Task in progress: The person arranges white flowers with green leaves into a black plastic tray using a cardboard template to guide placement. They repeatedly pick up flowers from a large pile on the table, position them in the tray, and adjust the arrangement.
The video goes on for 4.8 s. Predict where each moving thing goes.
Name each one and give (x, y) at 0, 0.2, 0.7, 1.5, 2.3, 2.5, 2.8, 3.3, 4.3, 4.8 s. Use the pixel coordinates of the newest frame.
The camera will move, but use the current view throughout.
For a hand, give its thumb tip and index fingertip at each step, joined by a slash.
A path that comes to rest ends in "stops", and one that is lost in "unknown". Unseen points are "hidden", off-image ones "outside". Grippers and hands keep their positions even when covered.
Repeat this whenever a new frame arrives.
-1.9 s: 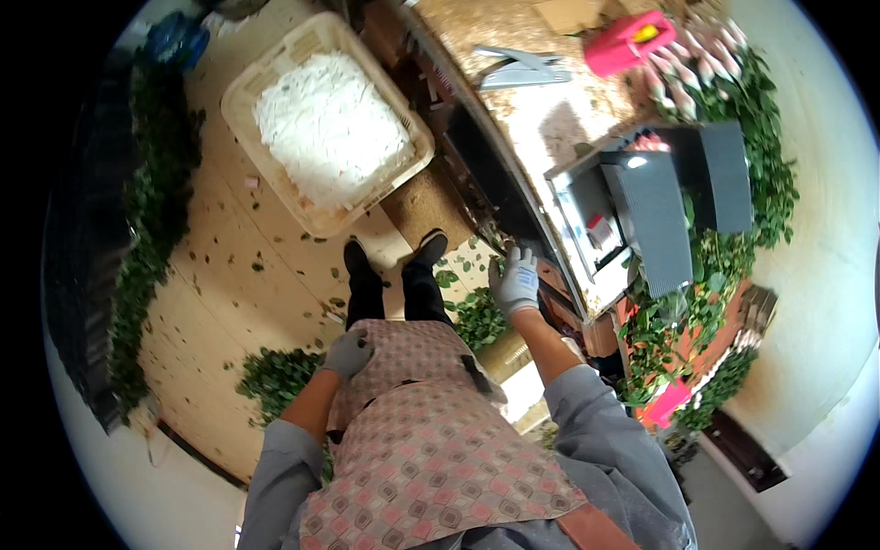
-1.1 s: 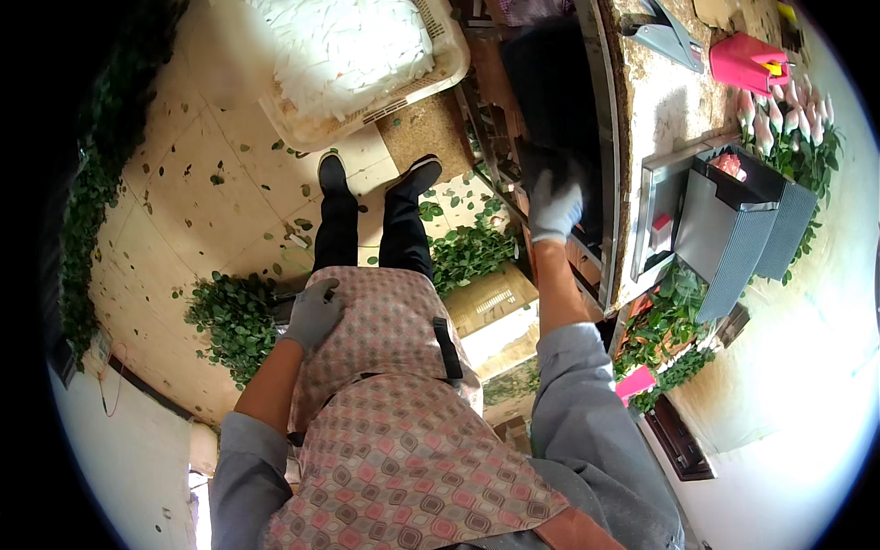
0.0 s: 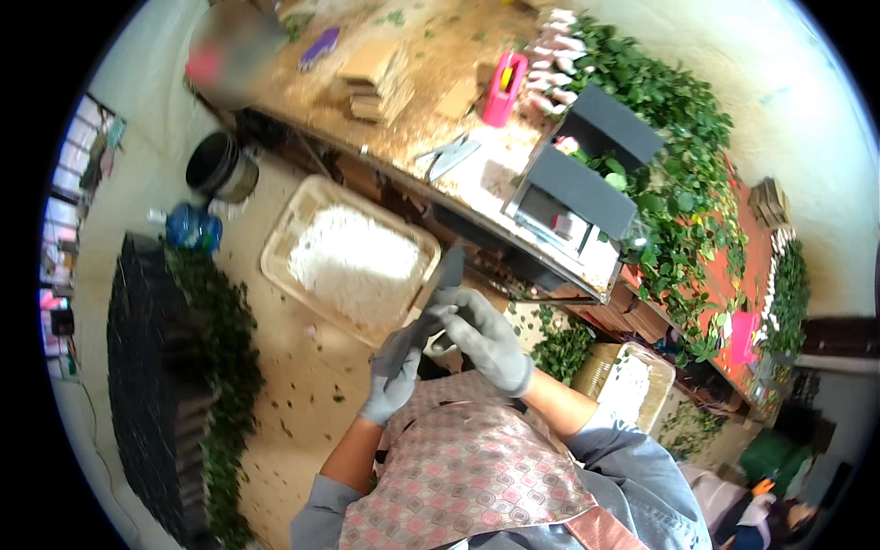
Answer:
black corrugated sheet: (424, 313) (401, 284) (810, 190) (663, 80) (612, 64) (607, 72) (603, 103) (657, 224) (606, 138) (554, 130)
left hand: (421, 352)/(412, 330) (368, 323)/(364, 304) (403, 357)/(392, 339) (413, 283)/(405, 280) (534, 153)/(530, 150) (543, 157)/(533, 156) (536, 167)/(522, 168) (538, 187)/(520, 188) (528, 183)/(511, 185) (517, 180)/(501, 183)
right hand: (448, 321)/(439, 293) (475, 328)/(521, 269) (768, 234)/(763, 222) (674, 138)/(671, 131) (662, 149)/(655, 143) (651, 148)/(646, 145) (649, 151)/(646, 146) (636, 187)/(631, 190) (627, 166)/(632, 189) (553, 168)/(553, 166)

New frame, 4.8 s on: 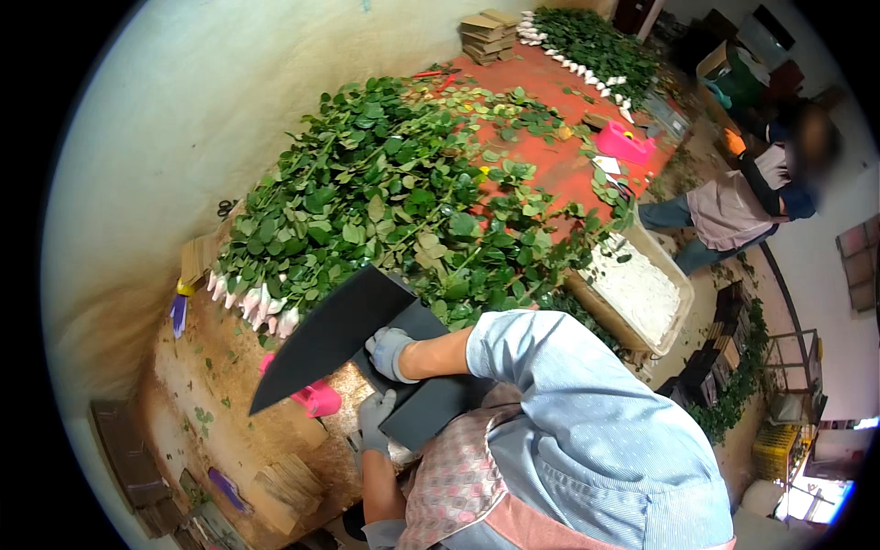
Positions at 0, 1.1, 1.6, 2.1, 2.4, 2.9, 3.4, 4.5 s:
black corrugated sheet: (344, 337) (385, 327) (400, 323) (391, 320) (393, 323) (396, 329) (395, 324) (373, 326)
small brown cardboard piece: (299, 419) (299, 419) (299, 419) (299, 419) (304, 414) (332, 411) (397, 366) (391, 361)
left hand: (390, 390)/(390, 405) (374, 297)/(386, 329) (397, 371)/(389, 361) (321, 410)/(318, 410) (321, 420)/(293, 429) (339, 421)/(340, 416) (397, 377)/(397, 371) (424, 404)/(414, 383)
right hand: (387, 364)/(383, 357) (388, 371)/(380, 358) (394, 363)/(386, 358) (399, 351)/(392, 346) (398, 354)/(393, 348) (398, 353)/(388, 347) (400, 359)/(402, 358) (290, 243)/(285, 234)

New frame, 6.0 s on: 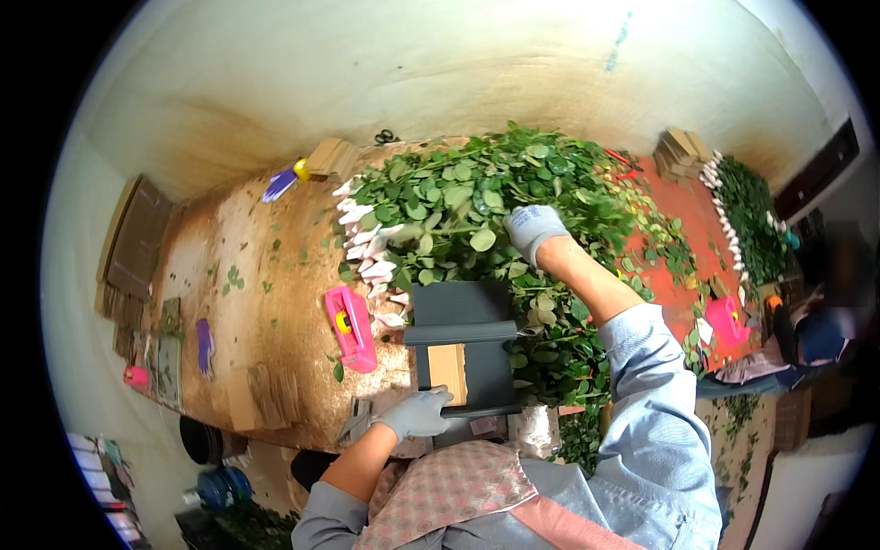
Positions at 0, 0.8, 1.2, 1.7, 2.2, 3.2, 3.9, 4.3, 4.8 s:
leafy long-stemmed rose: (506, 223) (502, 312) (515, 375) (508, 382) (512, 378) (514, 382) stops
white mesh bud sleeve: (390, 234) (387, 314) (437, 379) (423, 395) (429, 408) hidden hidden hidden (396, 396)
left hand: (448, 420)/(449, 398) (448, 424)/(446, 405) (447, 425)/(448, 405) (440, 425)/(451, 402) (423, 406)/(413, 405) (418, 388)/(438, 373) (415, 398)/(417, 382) (417, 395)/(418, 382) (444, 430)/(449, 409)
right hand: (509, 231)/(502, 224) (564, 313)/(554, 302) (546, 391)/(546, 374) (450, 397)/(446, 392) (456, 402)/(451, 399) (450, 402)/(445, 397) (453, 403)/(447, 398) stops

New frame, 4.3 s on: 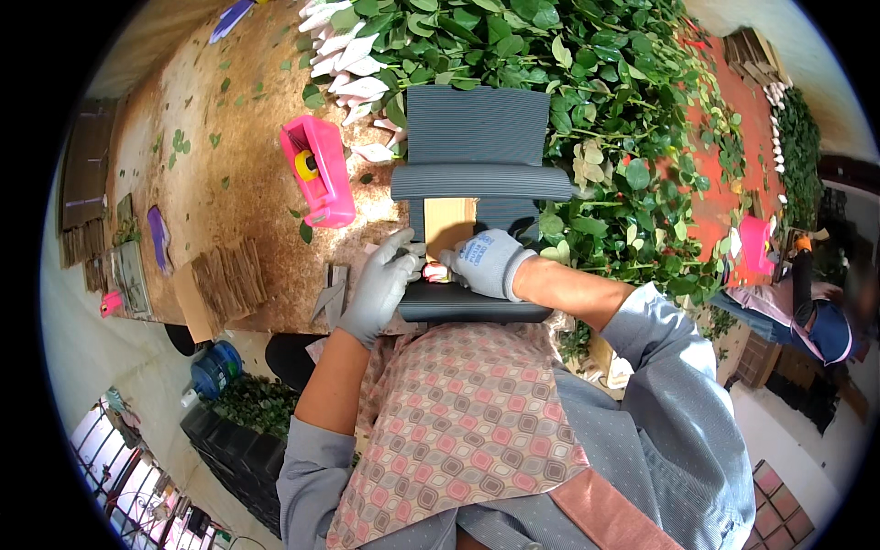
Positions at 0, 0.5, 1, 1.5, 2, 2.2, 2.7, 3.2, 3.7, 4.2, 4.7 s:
leafy long-stemmed rose: hidden hidden (492, 59) (555, 8) (635, 24) (546, 222) (536, 236) (551, 246) (548, 246) (546, 250) (550, 236)
white mesh bud sleeve: hidden hidden hidden (373, 29) outside (395, 244) (438, 234) (433, 244) (428, 252) (345, 242) (345, 242)
left hand: (412, 258)/(413, 235) (448, 313)/(455, 282) (437, 301)/(456, 281) (436, 300)/(454, 278) (442, 299)/(454, 279) (440, 303)/(450, 281) (444, 305)/(456, 282) (434, 281)/(439, 256) (402, 257)/(401, 254) (443, 316)/(455, 277) (440, 310)/(447, 282)
right hand: (461, 269)/(454, 261) (459, 272)/(454, 268) (504, 70)/(497, 58) (604, 19)/(599, 4) (725, 151)/(726, 128) (636, 226)/(630, 217) (517, 246)/(513, 227) (466, 256)/(458, 246) (462, 254)/(454, 241) (456, 260)/(451, 249) (449, 266)/(436, 248)

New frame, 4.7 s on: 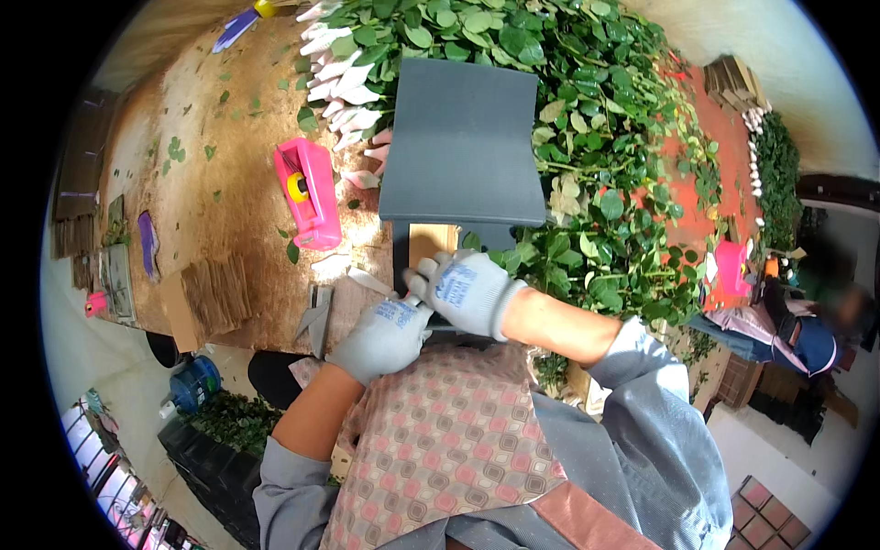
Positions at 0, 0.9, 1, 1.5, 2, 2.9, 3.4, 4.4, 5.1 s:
black corrugated sheet: (462, 195) (450, 208) (453, 208) (460, 213) stops
leafy long-stemmed rose: (528, 264) (500, 277) (500, 277) (500, 277) (500, 277) hidden hidden hidden hidden
leafy long-stemmed rose: hidden hidden hidden outside (468, 0) (522, 254) (527, 261) (525, 258) (533, 255)
white mesh bud sleeve: hidden hidden hidden (314, 13) (310, 37) (430, 254) (418, 262) (359, 244) (359, 244)
right hand: (431, 291)/(419, 273) (441, 165)/(442, 126) (441, 163)/(446, 127) outside (472, 2)/outside (511, 268)/(508, 252) (449, 265)/(440, 253) (438, 265)/(431, 249) (434, 271)/(426, 254)

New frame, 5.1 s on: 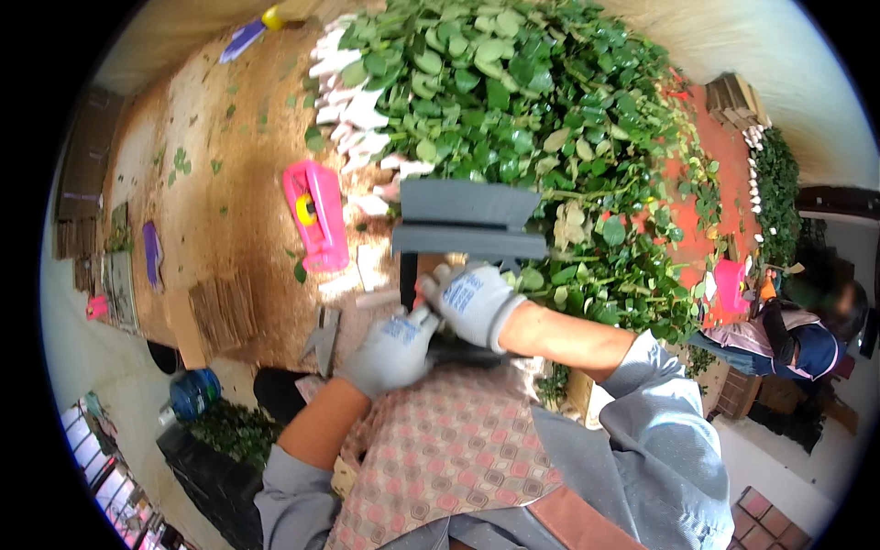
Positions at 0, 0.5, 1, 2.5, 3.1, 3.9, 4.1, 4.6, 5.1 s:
leafy long-stemmed rose: (536, 282) (510, 289) stops
left hand: (428, 359)/(438, 318) (429, 362)/(440, 308) (419, 360)/(431, 308) (417, 345)/(431, 303) (419, 348)/(432, 305) (420, 343)/(430, 298) (420, 340)/(431, 297) (414, 341)/(423, 310) (423, 343)/(427, 320)
right hand: (440, 298)/(432, 281) outside (441, 17)/(443, 14) (488, 128)/(481, 113) (477, 77)/(478, 68) (490, 167)/(488, 162) (497, 155)/(500, 149) (413, 319)/(421, 291) (410, 318)/(420, 292)

